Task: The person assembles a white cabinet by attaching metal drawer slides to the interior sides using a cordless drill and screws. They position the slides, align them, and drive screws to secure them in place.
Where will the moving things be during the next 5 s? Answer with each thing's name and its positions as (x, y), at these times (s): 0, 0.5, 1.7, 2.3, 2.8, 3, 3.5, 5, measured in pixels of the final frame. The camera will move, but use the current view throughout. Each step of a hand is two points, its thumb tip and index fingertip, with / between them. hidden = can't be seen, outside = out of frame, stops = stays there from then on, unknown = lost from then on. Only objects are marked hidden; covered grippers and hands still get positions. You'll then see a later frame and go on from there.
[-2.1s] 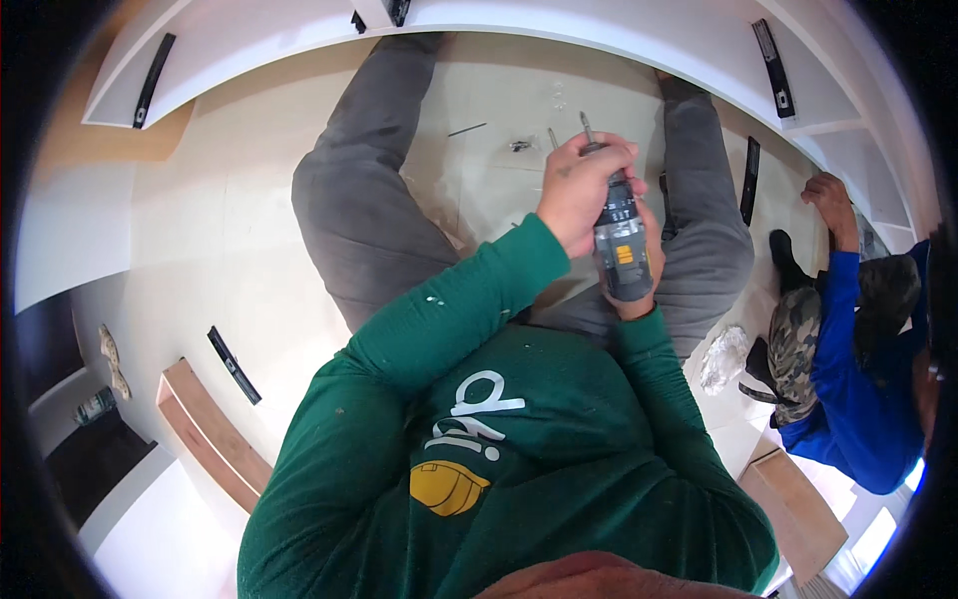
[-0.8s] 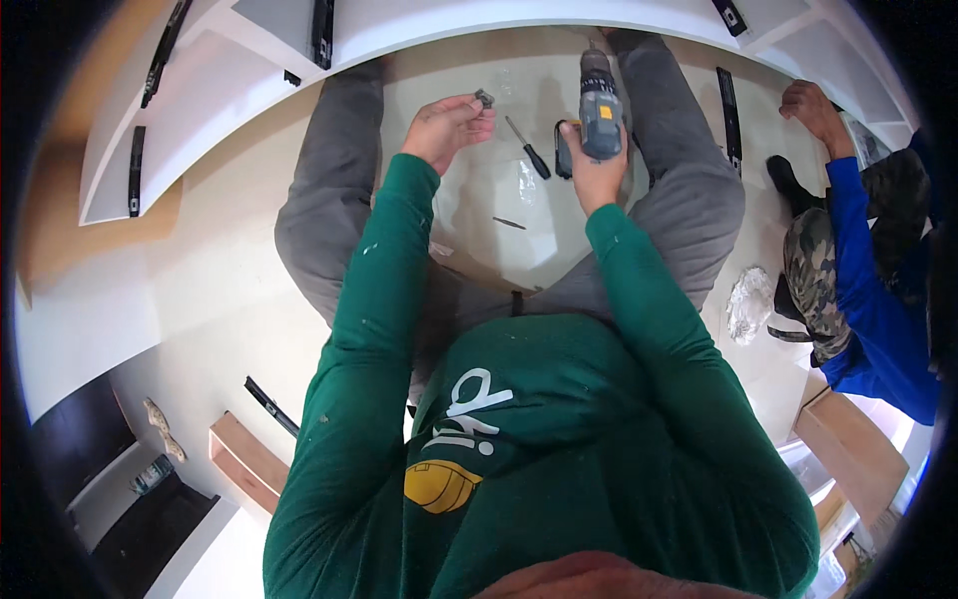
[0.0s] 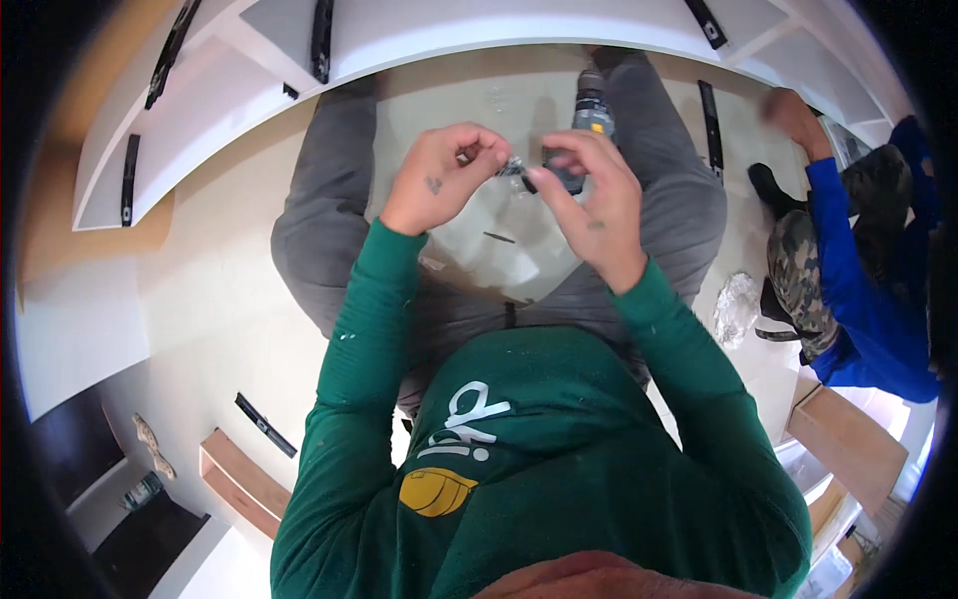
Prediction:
grey and yellow cordless drill: (593, 117) (593, 117) (593, 117) (593, 117) (593, 117) (593, 117) (590, 132) (556, 232)
small packet of dark screws: (512, 168) (499, 201) (484, 195) stops
left hand: (499, 157)/(499, 155) (490, 193)/(485, 193) (467, 184)/(469, 183) (479, 197)/(482, 189) (469, 174)/(469, 171) (467, 147)/(469, 144) (457, 132)/(468, 129) (453, 110)/(474, 114)
right hand: (535, 182)/(549, 146) (511, 202)/(516, 197) (494, 186)/(494, 189) (496, 192)/(497, 190) (502, 206)/(512, 191) (545, 208)/(578, 182) (558, 141)/(574, 137) (532, 248)/(544, 209)

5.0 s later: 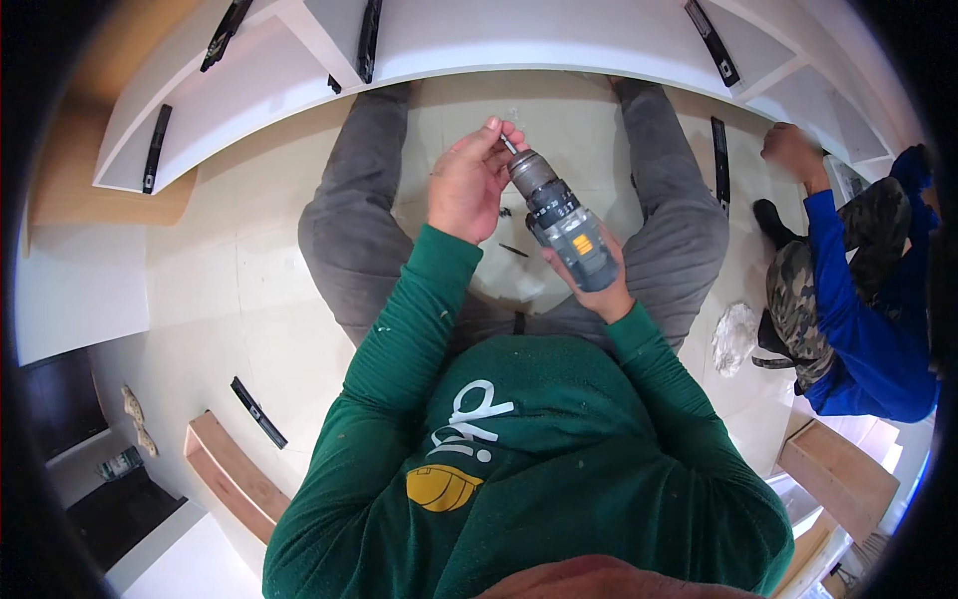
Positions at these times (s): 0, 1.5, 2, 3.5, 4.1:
grey and yellow cordless drill: (575, 240) (564, 82) (631, 18) (669, 15) (677, 17)
left hand: (490, 120)/(509, 127) (578, 107)/(584, 91) (569, 56)/(552, 48) (369, 149)/(386, 121) (368, 148)/(385, 123)
right hand: (548, 257)/(562, 222) (596, 152)/(613, 78) (646, 58)/(666, 29) (670, 36)/(685, 23) (675, 37)/(690, 25)

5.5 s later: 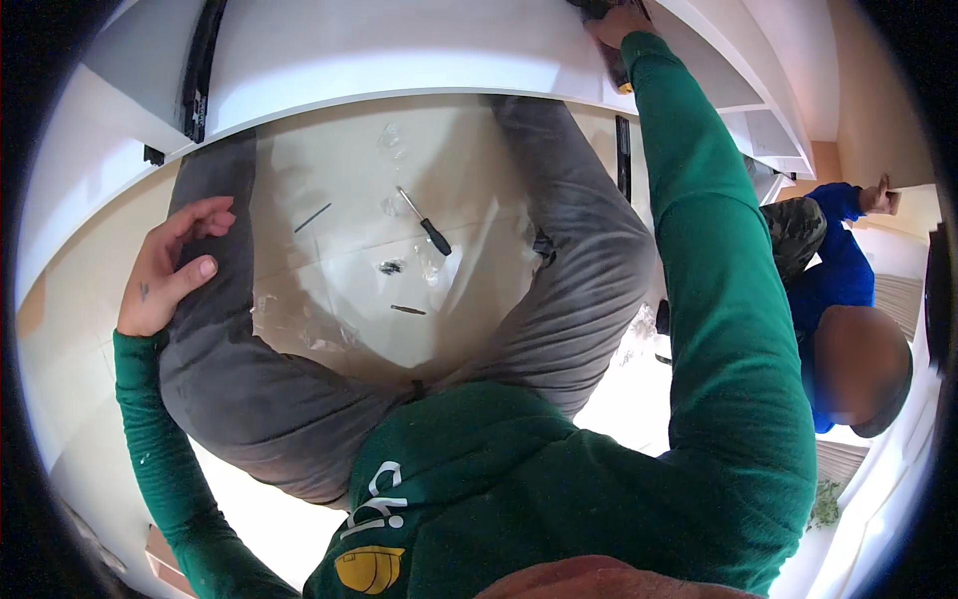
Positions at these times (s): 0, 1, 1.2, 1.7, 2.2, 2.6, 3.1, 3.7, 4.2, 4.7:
grey and yellow cordless drill: (611, 37) (617, 45) (614, 46) (613, 48) (615, 50) (617, 51) (609, 31) (601, 4) (604, 9) (596, 4)
left hand: (215, 267)/(226, 200) (211, 260)/(223, 200) (209, 258)/(222, 199) (205, 258)/(219, 198) (202, 256)/(217, 197) (203, 255)/(216, 196) (204, 254)/(217, 199) (211, 247)/(221, 198) stops

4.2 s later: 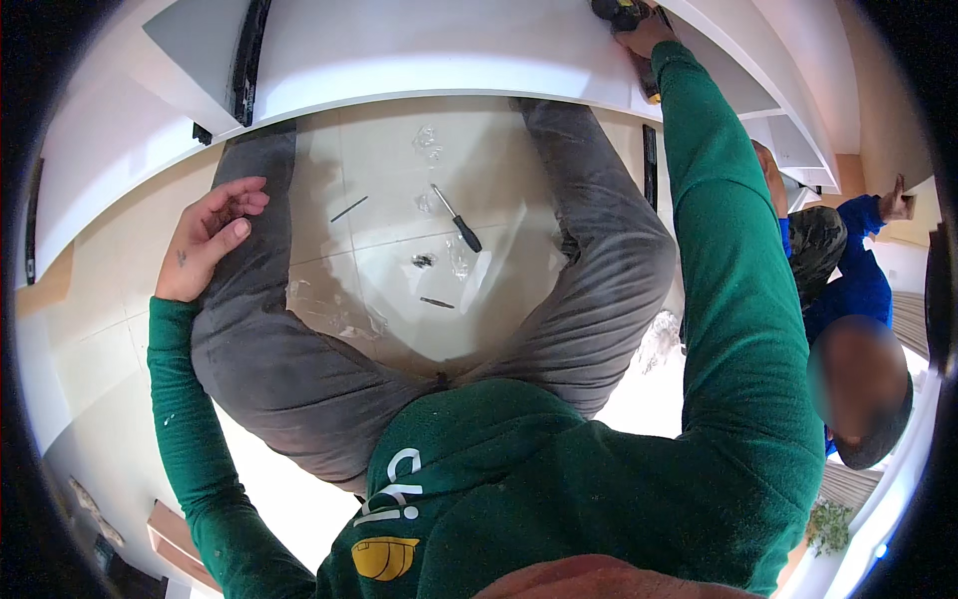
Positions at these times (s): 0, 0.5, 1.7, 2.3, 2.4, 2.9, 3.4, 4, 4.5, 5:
grey and yellow cordless drill: (623, 16) (614, 12) (417, 274) (397, 270) (400, 273) (403, 279) (402, 280) (405, 281) (401, 260) (347, 279)
left hand: (248, 225)/(259, 183) (248, 227)/(258, 185) (430, 255)/(407, 207) (409, 245)/(383, 197) (412, 249)/(385, 198) (417, 253)/(388, 198) (417, 254)/(387, 198) (422, 257)/(385, 201) (415, 255)/(381, 197) (352, 260)/(322, 217)
right hand: (615, 36)/(637, 31) (612, 36)/(634, 30) (623, 113)/(652, 80) (681, 99)/(684, 77) (684, 104)/(685, 84) (693, 120)/(688, 94) (693, 117)/(686, 87) (689, 106)/(683, 76) (693, 92)/(682, 73) (651, 105)/(659, 88)

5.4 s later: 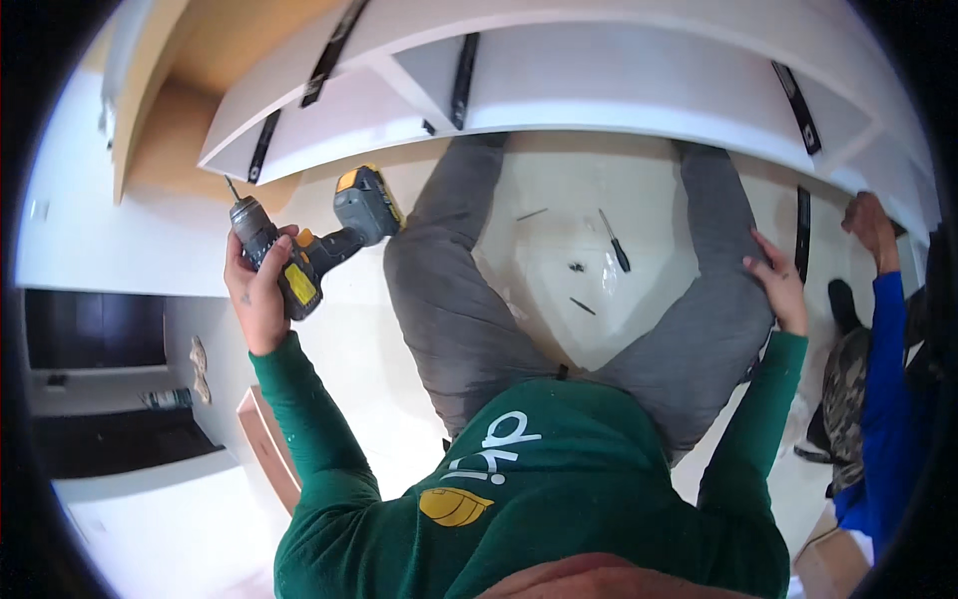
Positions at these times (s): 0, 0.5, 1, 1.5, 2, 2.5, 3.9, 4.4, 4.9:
grey and yellow cordless drill: (296, 262) (318, 280) (408, 271) (599, 201) (615, 176) (548, 160) (509, 117) stops
left hand: (279, 244)/(262, 226) (315, 255)/(303, 249) (367, 223)/(381, 216) (448, 158)/(453, 167) (444, 121)/(419, 137) (434, 126)/(421, 139) (402, 110)/(390, 126) (411, 84)/(377, 90) (410, 78)/(390, 72)
right hand: (745, 262)/(752, 229) (657, 253)/(668, 201) (437, 272)/(421, 231) (578, 204)/(585, 192) (599, 174)/(598, 170) (548, 81)/(539, 99) (514, 55)/(507, 71) (519, 55)/(512, 71) (510, 52)/(505, 67)

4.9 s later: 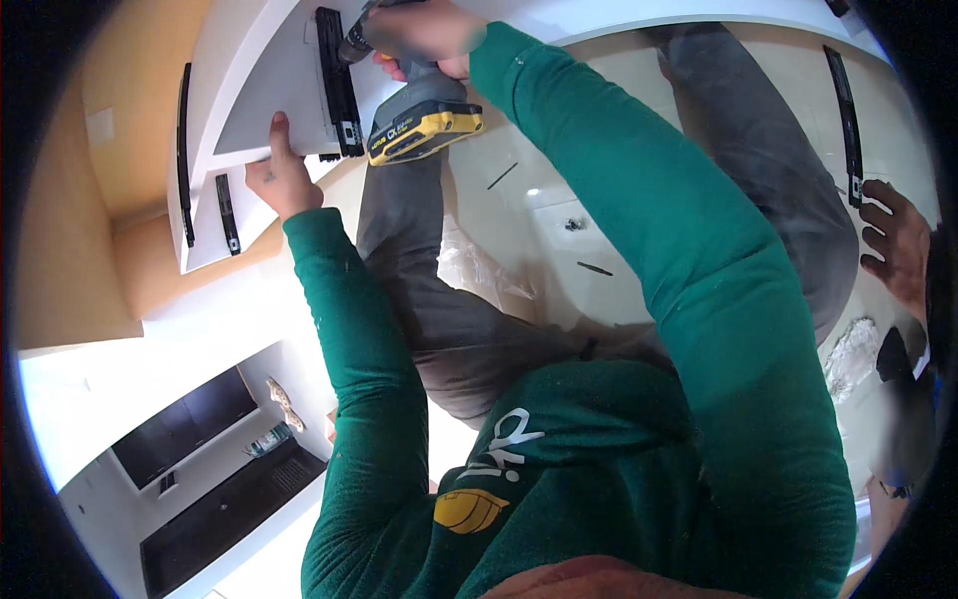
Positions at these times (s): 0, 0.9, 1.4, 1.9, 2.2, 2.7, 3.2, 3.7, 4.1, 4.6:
grey and yellow cordless drill: (416, 82) (423, 78) (436, 78) (610, 166) (621, 200) (549, 139) (608, 124) (624, 124) (534, 102) (405, 49)
left hand: (284, 115)/(266, 116) (297, 146)/(291, 164) (368, 104)/(337, 116) (369, 92)/(350, 87) (365, 72)/(353, 69) (373, 106)/(377, 75) (429, 167)/(446, 167) (532, 196)/(526, 180) (372, 181)/(374, 167) (278, 115)/(275, 115)
right hand: (375, 15)/(378, 36) (381, 10)/(384, 35) (400, 4)/(398, 33) (615, 126)/(578, 141) (639, 172)/(600, 176) (539, 87)/(508, 111) (585, 70)/(559, 103) (641, 39)/(582, 61) outside/(489, 20) outside

